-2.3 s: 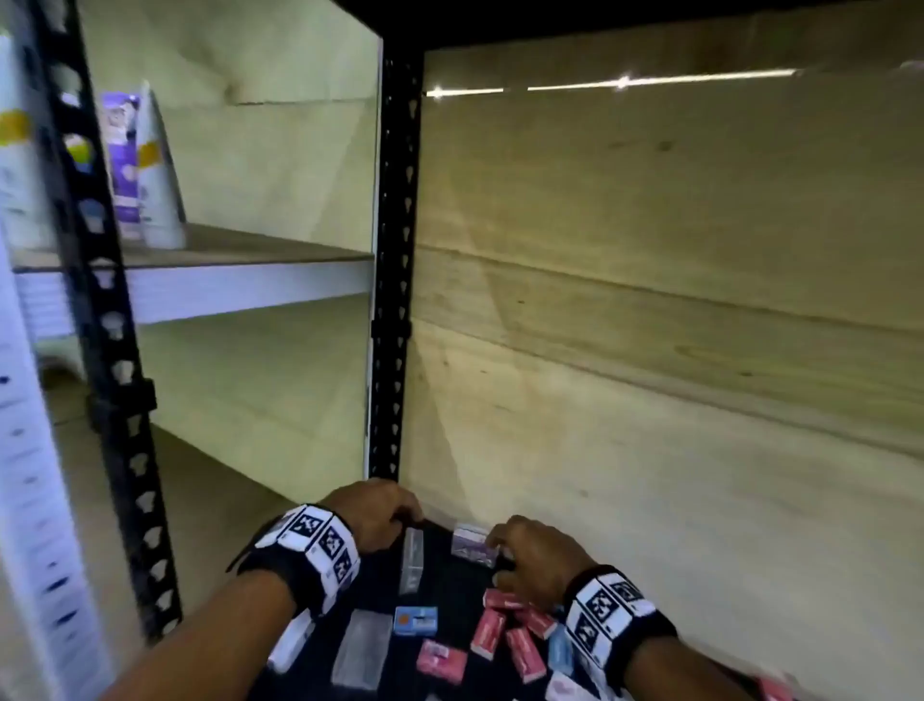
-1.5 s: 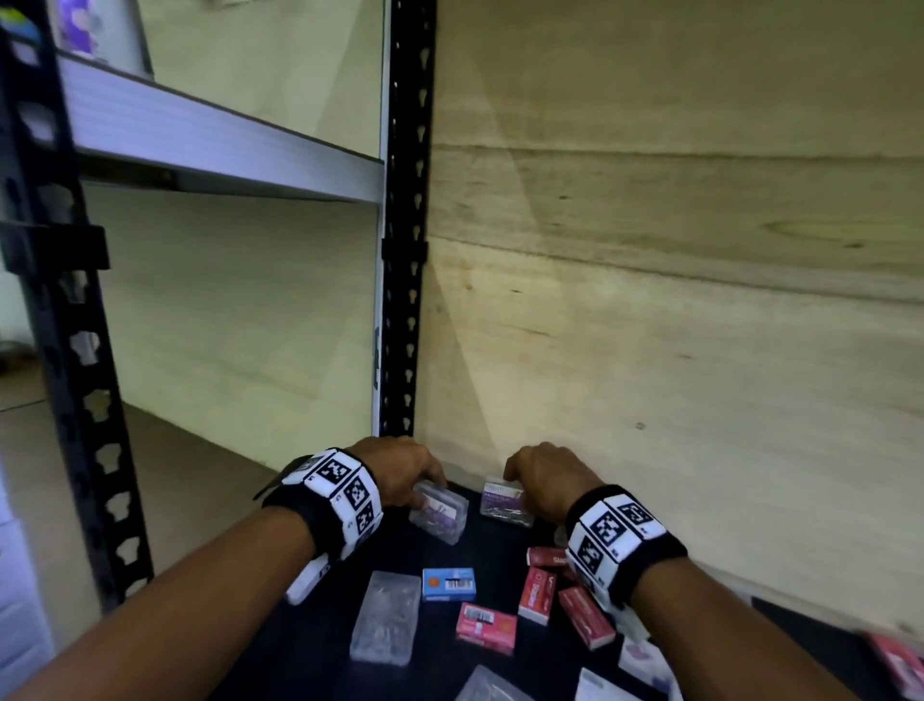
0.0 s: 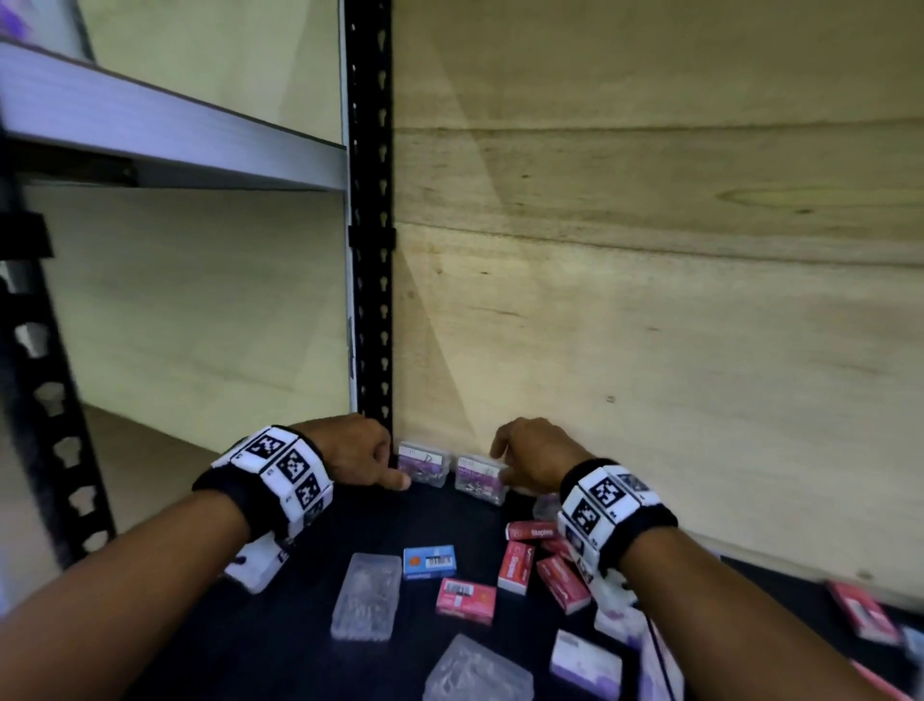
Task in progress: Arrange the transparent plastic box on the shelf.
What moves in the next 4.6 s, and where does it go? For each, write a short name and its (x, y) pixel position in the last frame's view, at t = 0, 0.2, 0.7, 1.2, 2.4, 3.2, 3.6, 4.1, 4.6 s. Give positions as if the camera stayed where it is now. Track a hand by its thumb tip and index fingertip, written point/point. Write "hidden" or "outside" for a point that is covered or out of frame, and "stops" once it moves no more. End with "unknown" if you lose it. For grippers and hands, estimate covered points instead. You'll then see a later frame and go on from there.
clear plastic box with purple label: (367, 595) (367, 595) (374, 598) (407, 605) (373, 573) (378, 508) (394, 497) (406, 485) (406, 480)
clear plastic box with purple label: hidden hidden (682, 564) (678, 551) (497, 517) (471, 507) (463, 508) (459, 500) (463, 499)
left hand: (414, 481)/(378, 473) (424, 542)/(361, 529) (398, 635)/(366, 581) (404, 629)/(413, 591) (357, 604)/(359, 570) (387, 506)/(408, 473) (391, 506)/(407, 468) (399, 492)/(415, 460) (404, 481)/(412, 437)
right hand: (501, 477)/(495, 453) (547, 496)/(543, 475) (669, 556)/(662, 524) (669, 569)/(670, 507) (486, 506)/(504, 504) (474, 511)/(487, 481) (475, 519)/(489, 499) (474, 509)/(490, 487) (487, 500)/(496, 473)

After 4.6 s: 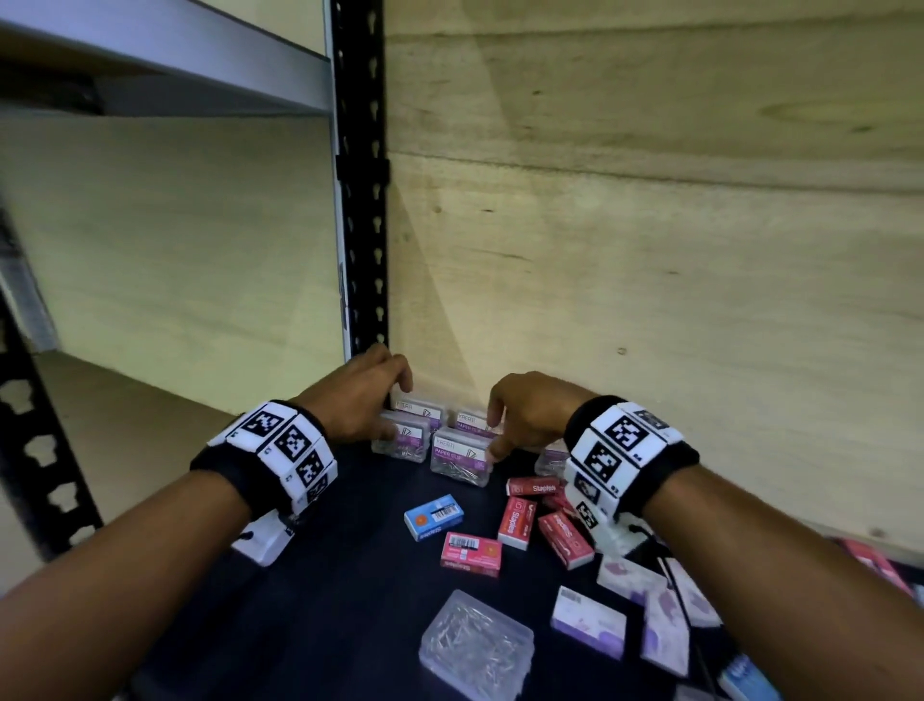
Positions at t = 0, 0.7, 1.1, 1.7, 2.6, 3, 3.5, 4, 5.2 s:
small blue staples box: (433, 516) (434, 514) (449, 498) (502, 506) (878, 569) outside outside outside hidden
small blue staples box: (606, 530) (606, 530) (606, 526) (615, 529) outside outside outside outside hidden
left hand: (401, 436)/(409, 391) (425, 537)/(427, 505) (440, 522)/(446, 488) (493, 528)/(501, 494) (866, 587)/(859, 549) outside outside outside (612, 473)/(599, 440)
right hand: (487, 456)/(497, 429) (594, 519)/(591, 507) (617, 547)/(605, 500) (628, 554)/(619, 511) outside outside outside outside (781, 505)/(761, 471)

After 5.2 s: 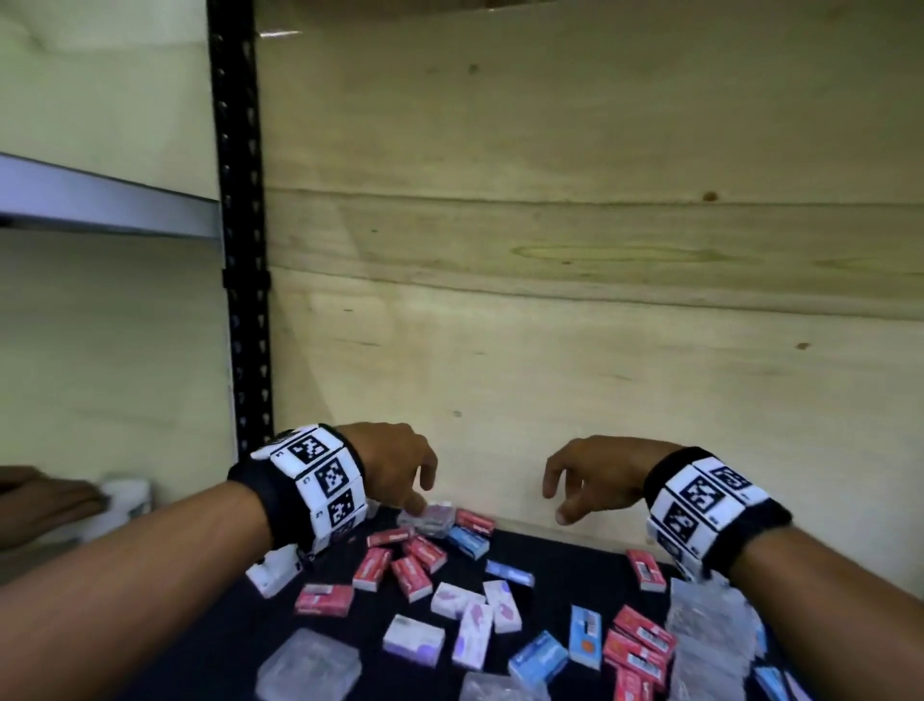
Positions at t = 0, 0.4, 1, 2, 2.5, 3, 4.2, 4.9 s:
clear plastic box with purple label: (712, 610) (712, 610) (712, 610) (712, 610) (712, 610) (712, 610) (713, 641) (646, 558)
clear plastic box with purple label: outside outside outside outside outside outside outside (876, 643)
small blue staples box: (468, 541) (468, 541) (458, 537) (581, 537) (719, 566) (769, 597) (823, 606) hidden
small blue staples box: (510, 574) (510, 574) (510, 574) (512, 576) (526, 566) (605, 577) hidden (627, 581)
left hand: (429, 509)/(428, 485) (372, 547)/(373, 523) (359, 591)/(356, 566) (498, 566)/(508, 546) (521, 554)/(538, 554) (607, 550)/(617, 554) (767, 650)/(689, 589) (689, 539)/(654, 559)
right hand: (551, 520)/(548, 497) (483, 540)/(485, 522) (472, 554)/(490, 525) (603, 548)/(602, 526) (746, 580)/(735, 557) (803, 615)/(797, 588) outside/(900, 698) (802, 611)/(819, 640)

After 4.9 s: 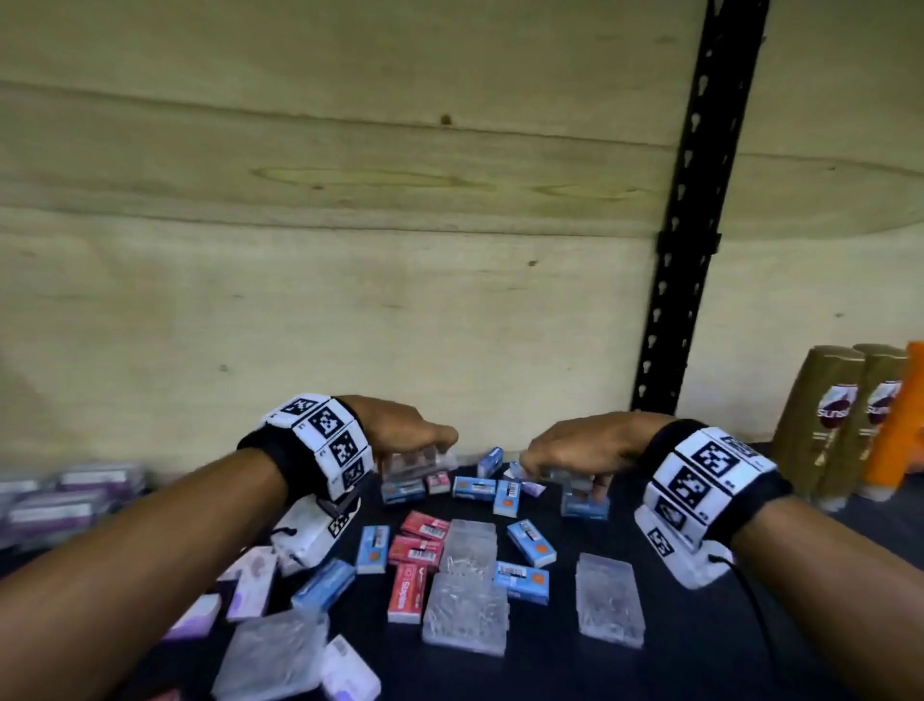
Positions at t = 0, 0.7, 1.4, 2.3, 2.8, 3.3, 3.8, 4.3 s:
clear plastic box with purple label: (416, 465) (59, 520) outside outside outside outside outside outside
clear plastic box with purple label: (575, 480) (247, 482) (17, 523) outside outside outside stops
left hand: (451, 440)/(426, 465) (133, 461)/(94, 506) outside outside outside outside outside outside/(61, 660)
right hand: (523, 473)/(538, 490) (183, 457)/(256, 484) (44, 532)/(64, 506) outside/(12, 518) outside/(8, 520) (13, 489)/(54, 468) (202, 489)/(215, 458) (195, 514)/(231, 479)

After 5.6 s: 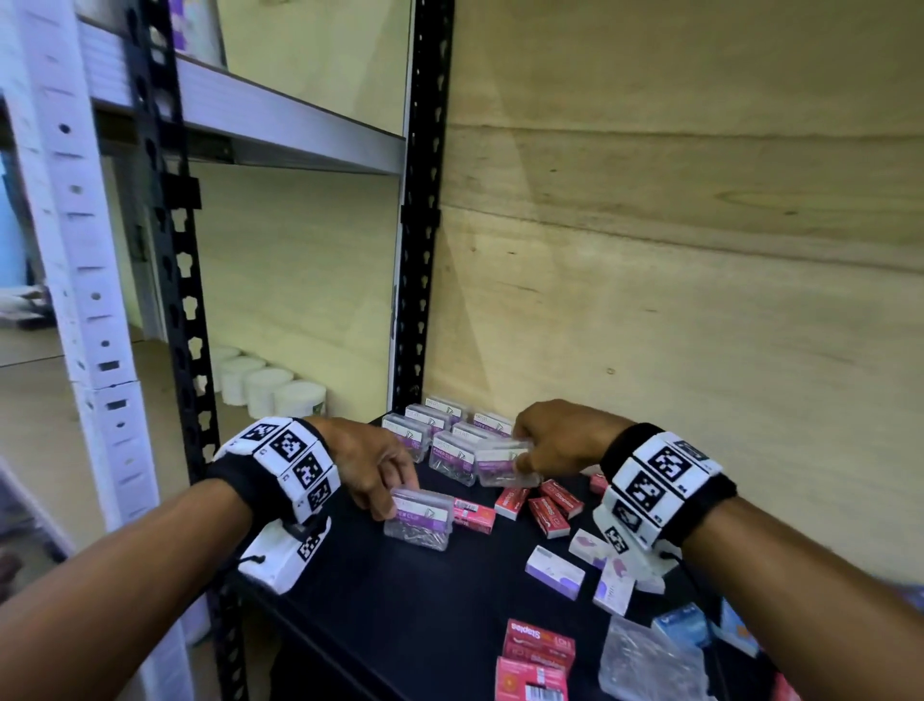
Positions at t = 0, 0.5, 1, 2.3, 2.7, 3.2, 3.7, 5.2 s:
clear plastic box with purple label: (419, 517) (368, 474) (381, 457) (389, 455) (390, 455) (388, 451) hidden (388, 445)
clear plastic box with purple label: (504, 464) (445, 471) (438, 473) (438, 473) (438, 473) (439, 472) hidden hidden
clear plastic box with purple label: (653, 662) (653, 662) (653, 662) (653, 662) (653, 662) (653, 662) (653, 662) (623, 646)
left hand: (390, 515)/(412, 499) (341, 467)/(362, 455) (364, 446)/(381, 430) (371, 452)/(383, 425) (373, 454)/(385, 425) (389, 466)/(379, 421) (506, 498)/(498, 482) (669, 679)/(667, 670)
right hand: (517, 464)/(522, 451) (458, 468)/(464, 454) (445, 474)/(466, 463) (453, 480)/(451, 454) (455, 480)/(449, 457) (477, 478)/(454, 454) (611, 512)/(589, 484) outside

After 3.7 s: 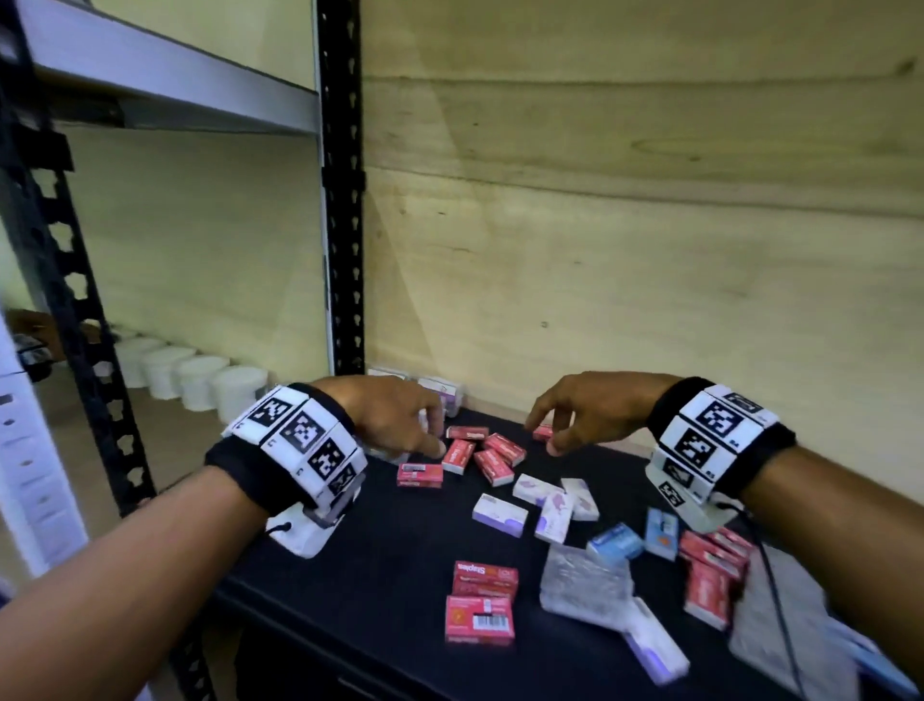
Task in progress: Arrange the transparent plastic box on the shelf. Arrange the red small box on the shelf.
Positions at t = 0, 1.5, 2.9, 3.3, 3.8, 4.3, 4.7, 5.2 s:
clear plastic box with purple label: (586, 585) (565, 572) (475, 482) (311, 456) (290, 451) (305, 444) (302, 439) (299, 432)
clear plastic box with purple label: (791, 646) (783, 648) (624, 515) (429, 466) (365, 457) (365, 456) (363, 453) (370, 474)
left hand: (447, 452)/(439, 438) (597, 587)/(598, 580) (478, 488)/(488, 465) (293, 455)/(318, 434) (274, 444)/(297, 430) (295, 443)/(313, 417) (297, 430)/(304, 391) (413, 475)/(419, 451)
right hand: (546, 453)/(527, 431) (777, 689)/(740, 587) (613, 512)/(606, 485) (431, 465)/(432, 449) (372, 453)/(382, 442) (359, 458)/(367, 434) (370, 439)/(380, 410) (475, 454)/(446, 435)

